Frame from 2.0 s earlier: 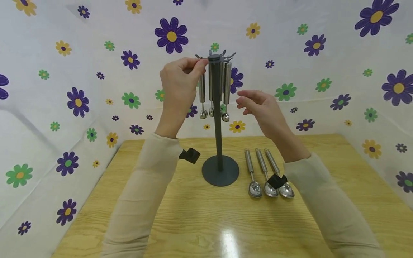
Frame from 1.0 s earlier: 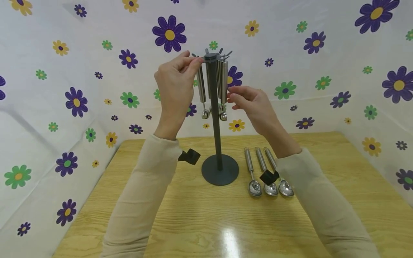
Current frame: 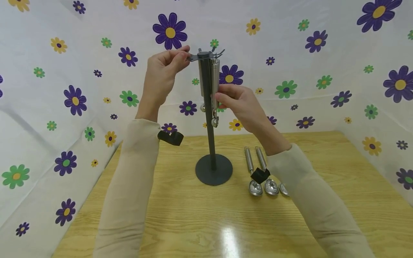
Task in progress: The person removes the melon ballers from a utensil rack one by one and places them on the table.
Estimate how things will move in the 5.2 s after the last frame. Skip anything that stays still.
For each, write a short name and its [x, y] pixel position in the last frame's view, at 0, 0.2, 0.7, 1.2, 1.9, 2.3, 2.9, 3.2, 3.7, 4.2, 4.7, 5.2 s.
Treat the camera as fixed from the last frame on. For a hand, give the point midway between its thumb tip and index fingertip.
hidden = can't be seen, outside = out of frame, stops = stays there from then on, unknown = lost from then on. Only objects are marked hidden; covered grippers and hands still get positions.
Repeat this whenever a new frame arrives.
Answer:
steel melon baller with round scoop: [215, 92] [214, 93] [220, 93] [230, 95] [260, 119] [267, 131] [284, 146] [290, 153] [297, 161] [296, 166] [293, 167] [291, 168]
right hand: [215, 93] [213, 94] [218, 95] [228, 98] [255, 121] [263, 131] [280, 146] [285, 151] [292, 157] [291, 161] [290, 162] [287, 162]

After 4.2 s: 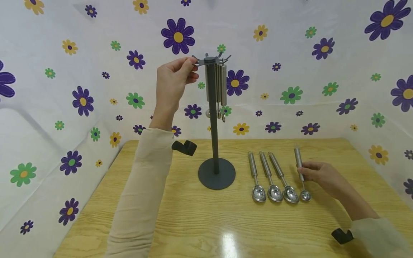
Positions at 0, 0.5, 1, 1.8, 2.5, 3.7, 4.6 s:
steel melon baller with round scoop: [301, 172] [298, 173] [295, 174] [294, 175] stops
right hand: [296, 167] [294, 168] [292, 168] [288, 168] [289, 170] [270, 130] [232, 95]

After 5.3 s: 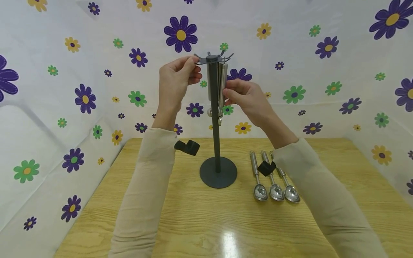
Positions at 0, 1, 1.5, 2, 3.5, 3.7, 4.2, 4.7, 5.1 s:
steel melon baller with fluted oval scoop: [223, 93] [246, 86] [263, 92] [280, 116] [318, 165] [319, 165] [322, 165] [319, 167] [314, 169]
right hand: [223, 91] [242, 87] [258, 92] [275, 114] [313, 161] [315, 161] [317, 161] [314, 162] [309, 163]

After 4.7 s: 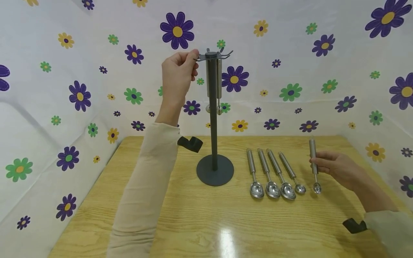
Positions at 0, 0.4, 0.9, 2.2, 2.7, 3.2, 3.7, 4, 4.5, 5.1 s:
steel melon baller with fluted oval scoop: [314, 164] [309, 167] [307, 167] [302, 170] stops
left hand: [199, 59] [197, 59] [197, 59] [197, 59] [196, 59] [196, 59] [196, 59] [191, 56] [201, 60] [204, 60]
right hand: [310, 159] [305, 161] [301, 160] [296, 163] [294, 164] [295, 164] [297, 156] [283, 138] [252, 113] [231, 91]

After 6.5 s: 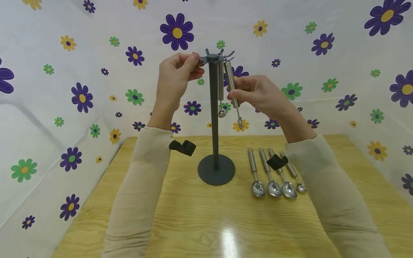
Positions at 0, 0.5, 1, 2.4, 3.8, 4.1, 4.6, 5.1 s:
steel melon baller with oval scoop: [233, 92] [235, 95] [240, 94] [275, 120] [316, 160] [318, 163] [317, 165] [314, 168]
right hand: [229, 93] [230, 96] [235, 97] [270, 120] [308, 153] [311, 156] [310, 158] [308, 162]

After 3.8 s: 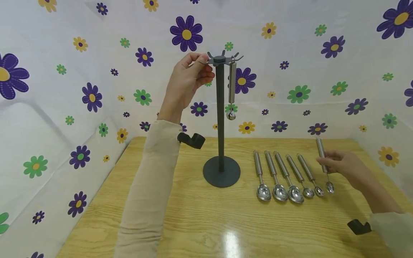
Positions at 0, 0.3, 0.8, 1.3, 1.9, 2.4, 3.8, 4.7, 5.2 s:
steel melon baller with oval scoop: [324, 164] [327, 166] [325, 169] [322, 172] [320, 174] [319, 175] [320, 174] [319, 173] hidden
right hand: [316, 157] [318, 159] [317, 162] [315, 166] [312, 168] [312, 168] [313, 166] [277, 132] [249, 111]

